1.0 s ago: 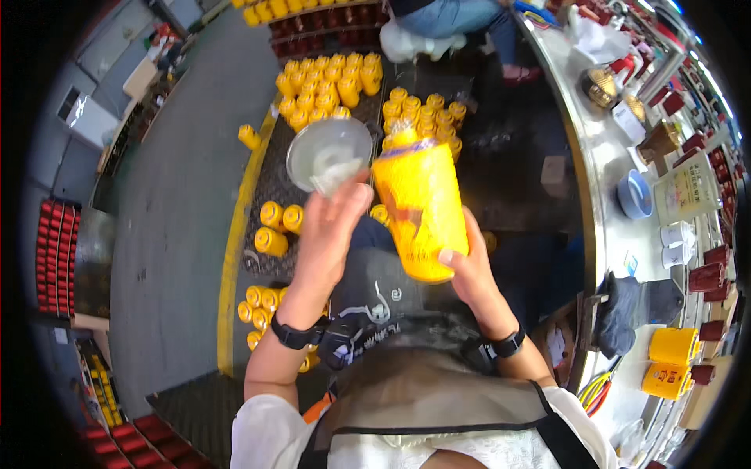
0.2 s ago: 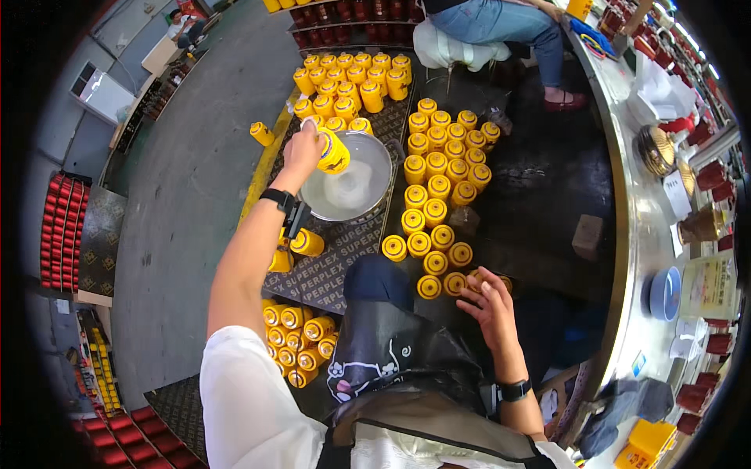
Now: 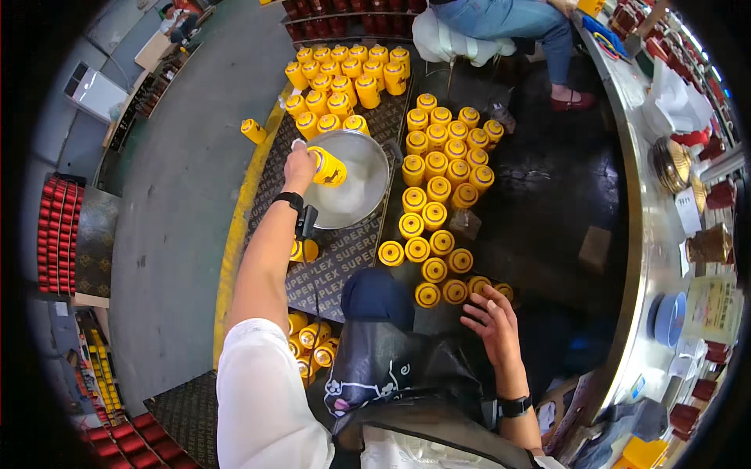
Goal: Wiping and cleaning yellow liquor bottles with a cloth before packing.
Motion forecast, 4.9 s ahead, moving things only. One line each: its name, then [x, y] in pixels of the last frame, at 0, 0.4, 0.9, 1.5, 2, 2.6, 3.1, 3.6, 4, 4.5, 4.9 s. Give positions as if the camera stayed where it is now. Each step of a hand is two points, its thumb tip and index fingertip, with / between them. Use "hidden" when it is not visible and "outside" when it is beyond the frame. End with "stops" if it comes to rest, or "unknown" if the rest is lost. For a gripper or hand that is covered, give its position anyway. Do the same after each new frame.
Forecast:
yellow liquor bottle: [325, 166] [338, 176] [334, 191] [340, 187] [340, 186] [340, 186] [339, 188] [338, 189] [339, 189] [342, 187] [336, 175]
small white cloth: [298, 144] [312, 177] [312, 186] [313, 195] [314, 195] [315, 198] [314, 199] [313, 201] [314, 202] [317, 196] [319, 158]
left hand: [315, 151]/[304, 146] [324, 183]/[316, 178] [321, 209]/[312, 200] [327, 208]/[316, 197] [329, 209]/[317, 198] [328, 210]/[317, 199] [327, 211]/[315, 201] [328, 212]/[315, 202] [329, 214]/[316, 203] [331, 207]/[318, 200] [328, 169]/[320, 164]
right hand: [491, 303]/[486, 287] [482, 296]/[478, 286] [463, 298]/[461, 291] [466, 296]/[464, 289] [466, 296]/[466, 289] [463, 299]/[463, 293] [464, 301]/[463, 293] [464, 301]/[463, 294] stops

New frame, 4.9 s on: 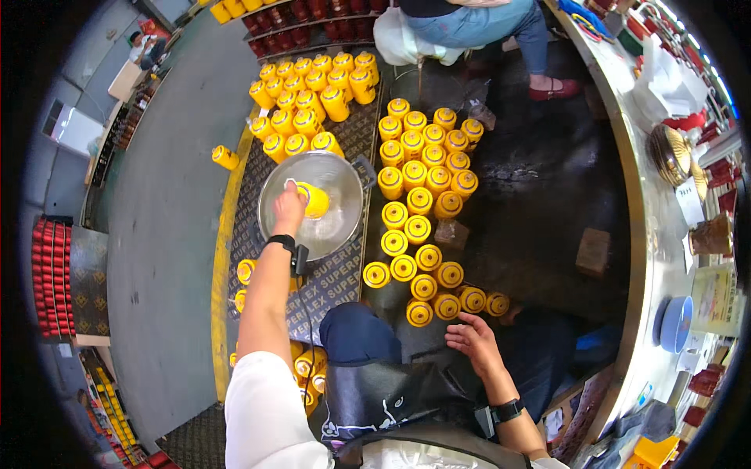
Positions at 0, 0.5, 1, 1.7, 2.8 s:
yellow liquor bottle: [310, 199] [287, 173] [397, 104] [621, 66] hidden
small white cloth: [290, 184] [255, 131] [370, 37] [225, 193] [214, 302]
left hand: [300, 195]/[292, 190] [268, 144]/[255, 140] [393, 64]/[373, 56] [250, 196]/[244, 188] [225, 305]/[220, 302]
right hand: [463, 324]/[460, 314] [442, 280]/[450, 256] [382, 157]/[423, 72] [608, 46]/[633, 52] [514, 67]/[525, 50]

